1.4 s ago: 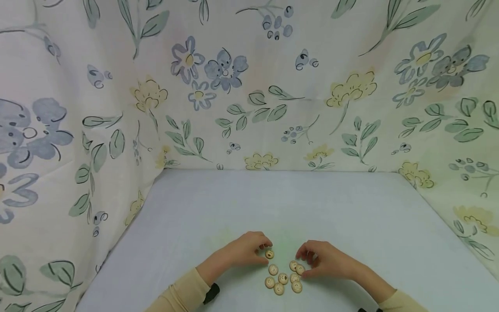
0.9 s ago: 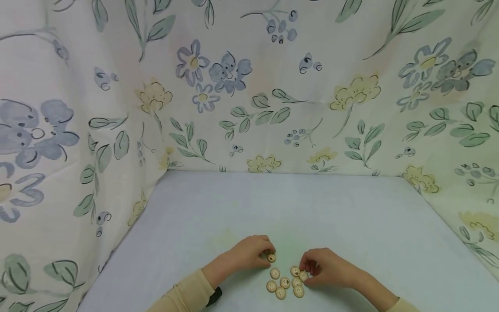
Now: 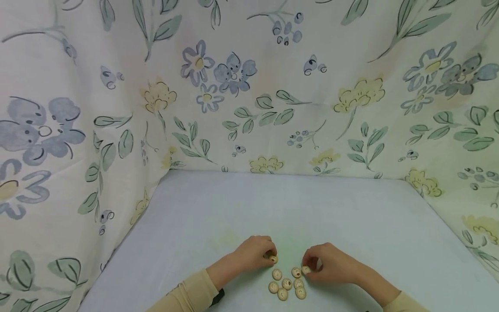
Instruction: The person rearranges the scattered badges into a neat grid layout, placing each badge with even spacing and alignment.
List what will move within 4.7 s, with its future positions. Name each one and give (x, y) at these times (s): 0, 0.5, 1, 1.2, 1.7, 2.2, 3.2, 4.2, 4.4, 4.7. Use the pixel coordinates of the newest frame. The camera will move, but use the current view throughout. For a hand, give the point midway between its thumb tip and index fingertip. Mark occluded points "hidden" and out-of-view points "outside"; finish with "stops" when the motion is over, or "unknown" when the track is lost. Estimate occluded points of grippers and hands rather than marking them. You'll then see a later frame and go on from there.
round wooden badge: (306, 270) (288, 225) (268, 200) (265, 191) (258, 182) stops
right hand: (306, 274) (289, 230) (269, 201) (264, 194) (259, 185) (258, 184) (264, 187) (289, 239) (291, 253) (293, 268)

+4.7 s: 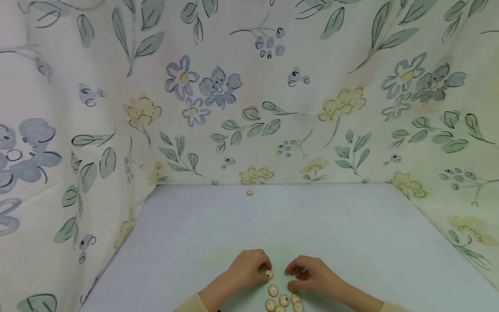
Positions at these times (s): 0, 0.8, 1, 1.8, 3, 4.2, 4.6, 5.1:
round wooden badge with dark mark: (292, 287) (292, 287) (292, 286) (292, 286) (290, 266) (275, 207) (273, 196) (272, 193)
right hand: (288, 281) (289, 289) (289, 290) (288, 290) (288, 269) (274, 209) (273, 198) (272, 195)

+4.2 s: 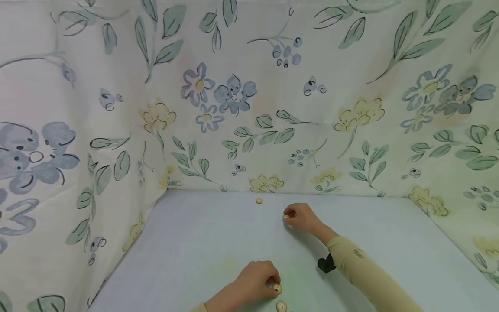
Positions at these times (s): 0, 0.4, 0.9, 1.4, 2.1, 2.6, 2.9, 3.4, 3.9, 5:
round wooden badge with dark mark: (286, 217) (284, 206) stops
right hand: (285, 218) (284, 208) (282, 204) (281, 205) (281, 205) (287, 213) (290, 238) (297, 277) (305, 309) outside

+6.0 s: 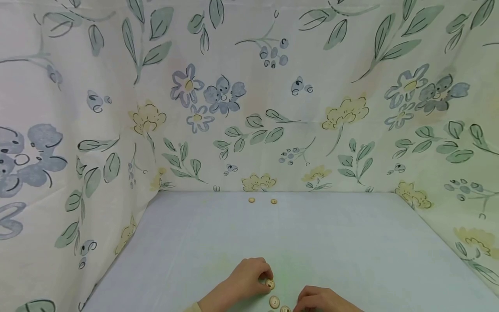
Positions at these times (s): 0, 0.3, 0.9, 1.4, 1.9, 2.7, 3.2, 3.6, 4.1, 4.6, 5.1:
round wooden badge: hidden hidden hidden hidden (296, 303) (290, 231) (296, 214) (297, 206) (295, 202) stops
right hand: outside outside outside outside (296, 306) (290, 233) (296, 217) (298, 207) (296, 204) (296, 204) (299, 207)

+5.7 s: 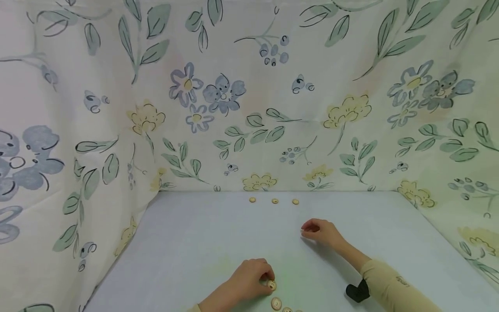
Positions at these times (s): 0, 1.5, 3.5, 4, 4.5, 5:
round wooden badge: (299, 311) (299, 311) outside (295, 288) (287, 263) (274, 247)
right hand: (303, 233) outside outside (296, 291) (287, 266) (275, 249)

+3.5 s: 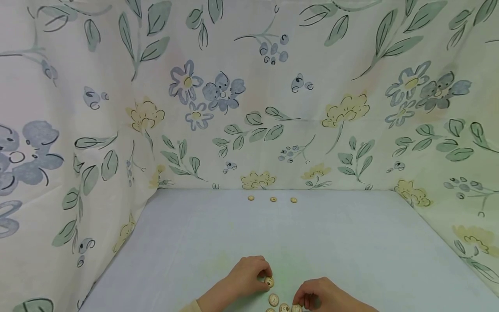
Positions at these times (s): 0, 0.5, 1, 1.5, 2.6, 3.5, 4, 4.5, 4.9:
round wooden badge: (296, 309) (293, 284) (285, 260) (272, 244) (255, 223) (249, 215) stops
right hand: (297, 311) (293, 287) (285, 263) (273, 246) (254, 224) (250, 216) (252, 217) (265, 216) (273, 219)

